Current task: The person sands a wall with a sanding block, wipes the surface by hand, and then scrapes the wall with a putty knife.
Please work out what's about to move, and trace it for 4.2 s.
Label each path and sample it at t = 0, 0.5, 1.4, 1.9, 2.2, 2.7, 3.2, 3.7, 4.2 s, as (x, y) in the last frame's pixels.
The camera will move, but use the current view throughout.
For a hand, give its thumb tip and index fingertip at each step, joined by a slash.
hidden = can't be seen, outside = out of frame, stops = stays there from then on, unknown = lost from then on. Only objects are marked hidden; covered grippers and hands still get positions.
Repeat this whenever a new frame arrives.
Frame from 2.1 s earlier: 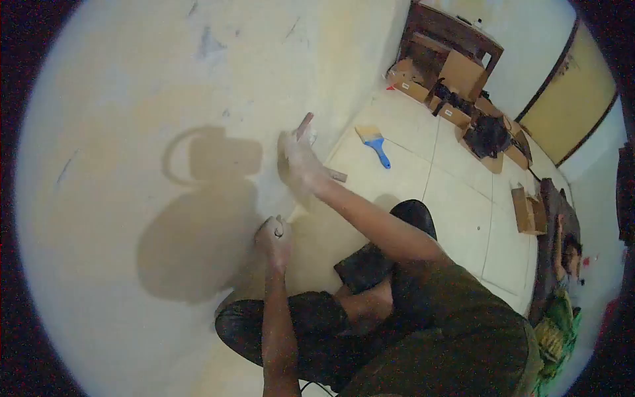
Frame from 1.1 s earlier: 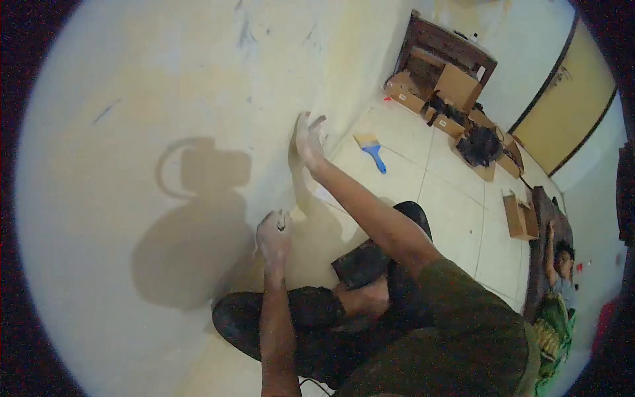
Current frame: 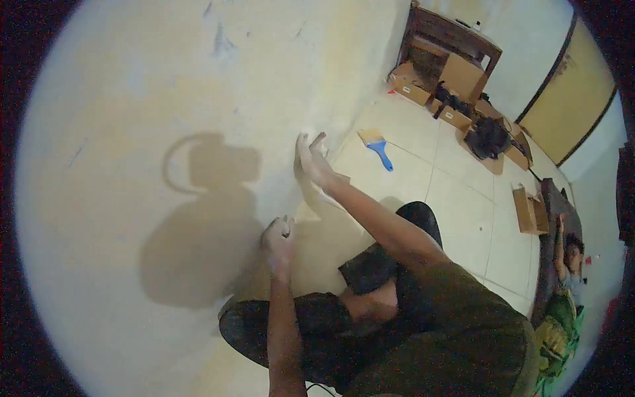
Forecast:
reddish-brown sandpaper sheet: (316, 142) (315, 145) (305, 150) (302, 149) (304, 149) (310, 144) (302, 151) (304, 153) (311, 144)

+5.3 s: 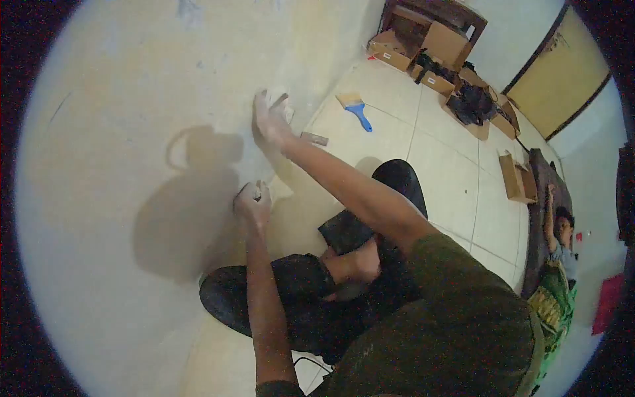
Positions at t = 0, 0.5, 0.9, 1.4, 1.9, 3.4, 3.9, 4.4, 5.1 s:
reddish-brown sandpaper sheet: (277, 104) (283, 109) (278, 139) (316, 169) (311, 161) (266, 143) (259, 146) (280, 128) (277, 124)
small folded sandpaper piece: (257, 192) (259, 191) (259, 192) (273, 199) (308, 178) (302, 197) (301, 199) (276, 156) (278, 152)
left hand: (262, 183)/(257, 197) (261, 182)/(257, 195) (265, 184)/(260, 195) (283, 193)/(275, 192) (301, 153)/(307, 158) (263, 155)/(267, 128) (259, 157)/(267, 125) (274, 142)/(283, 114) (275, 136)/(283, 110)
right hand: (253, 97)/(285, 96) (263, 92)/(290, 95) (274, 137)/(279, 133) (313, 167)/(311, 167) (313, 160)/(306, 158) (293, 201)/(290, 179) (294, 207)/(295, 197) (269, 161)/(283, 116) (270, 163)/(277, 117)

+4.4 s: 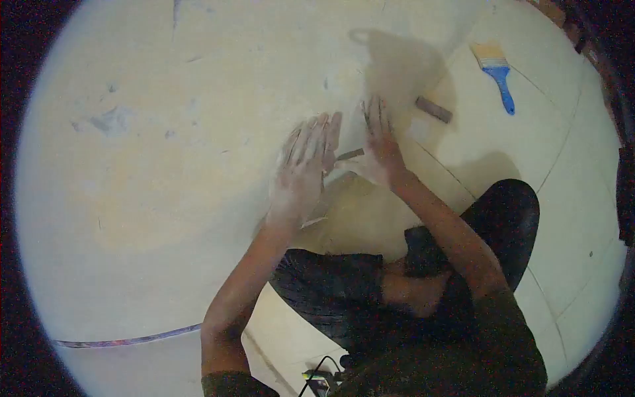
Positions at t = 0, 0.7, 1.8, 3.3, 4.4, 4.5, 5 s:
reddish-brown sandpaper sheet: (328, 142) (330, 130) (296, 150) (352, 128) (357, 119) (375, 106) (376, 95)
left hand: (320, 161)/(331, 120) (329, 146)/(338, 109) (296, 161)/(310, 125) (348, 135)/(362, 107) (351, 130)/(365, 104) (368, 116)/(383, 92) (370, 110)/(382, 80)
right hand: (345, 157)/(361, 99) (342, 163)/(349, 104) (351, 140)/(359, 95) (369, 149)/(377, 107) (361, 151)/(368, 110) (364, 146)/(366, 116) (364, 143)/(362, 114)

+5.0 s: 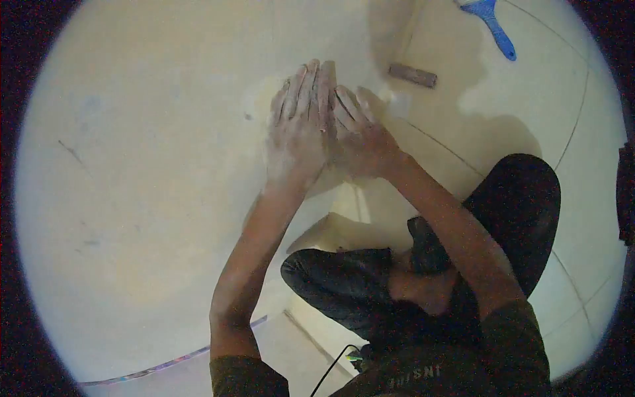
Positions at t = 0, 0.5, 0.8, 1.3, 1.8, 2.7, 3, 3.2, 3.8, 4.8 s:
reddish-brown sandpaper sheet: (321, 95) (299, 118) (309, 118) (329, 91) (297, 127) (324, 75) (326, 63) (323, 75) (335, 91) (328, 94)
left hand: (322, 115)/(323, 74) (302, 133)/(306, 87) (310, 130)/(311, 91) (328, 116)/(333, 70) (302, 141)/(299, 100) (331, 99)/(321, 54) (331, 90)/(323, 47) (330, 89)/(328, 47) (338, 106)/(334, 62) (325, 117)/(328, 74)
right hand: (341, 143)/(327, 110) (336, 150)/(329, 98) (340, 135)/(329, 102) (343, 151)/(334, 113) (342, 146)/(329, 100) (344, 140)/(335, 107) (336, 138)/(329, 105) (332, 147)/(327, 96) (343, 150)/(332, 109) (344, 135)/(332, 99)

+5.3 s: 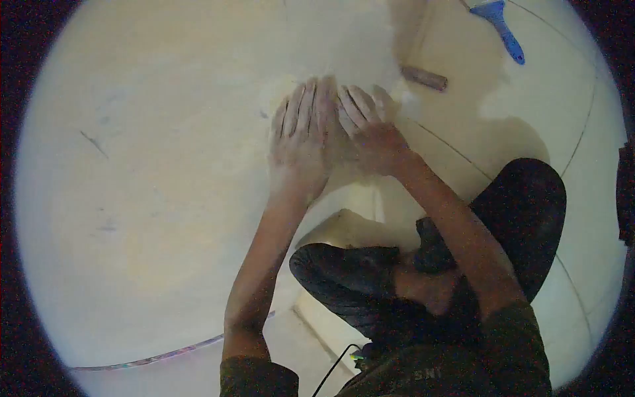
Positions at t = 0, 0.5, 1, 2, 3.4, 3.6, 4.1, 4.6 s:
reddish-brown sandpaper sheet: (322, 107) (325, 108) (348, 86) (320, 119) (325, 130) (277, 189) (231, 268) (253, 304)
small folded sandpaper piece: hidden hidden hidden hidden hidden hidden (372, 143) (385, 139)
left hand: (319, 132)/(320, 89) (325, 122)/(334, 82) (349, 107)/(353, 64) (324, 132)/(326, 91) (326, 151)/(323, 111) (284, 201)/(276, 167) (240, 269)/(217, 257) (264, 307)/(249, 299)
right hand: (350, 144)/(337, 106) (347, 136)/(339, 105) (351, 152)/(347, 119) (353, 141)/(346, 103) (352, 149)/(342, 103) (355, 152)/(341, 100) (368, 149)/(356, 97) (381, 142)/(371, 92)

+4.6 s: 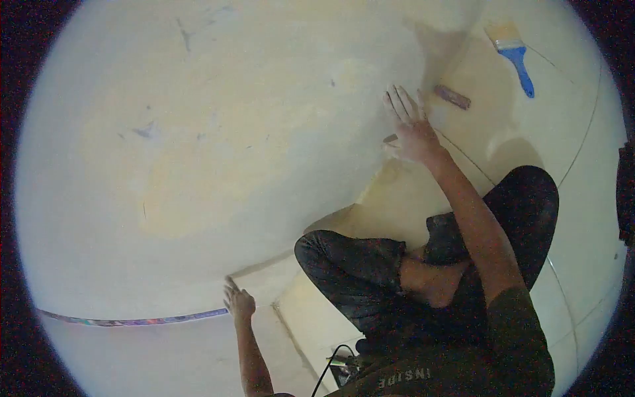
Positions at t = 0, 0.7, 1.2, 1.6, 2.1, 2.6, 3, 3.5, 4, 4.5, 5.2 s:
reddish-brown sandpaper sheet: (232, 286) (284, 270) (288, 227) (333, 162) (366, 59) (356, 85) (349, 75) (346, 94) (343, 115) (352, 91) (337, 95)
left hand: (242, 291)/(230, 281) (282, 256)/(283, 260) (265, 215)/(273, 216) (156, 215)/(127, 217) (194, 202)/(158, 215) (255, 196)/(213, 205) (313, 193)/(255, 204) (333, 195)/(291, 194) stops
right hand: (387, 143)/(386, 94) (308, 255)/(313, 221) (283, 233)/(300, 232) (334, 175)/(350, 174) (359, 55)/(371, 52) (346, 83)/(361, 65) (339, 84)/(356, 74) (334, 94)/(352, 89) (331, 106)/(349, 97) (348, 91)/(351, 66) (334, 92)/(342, 85)

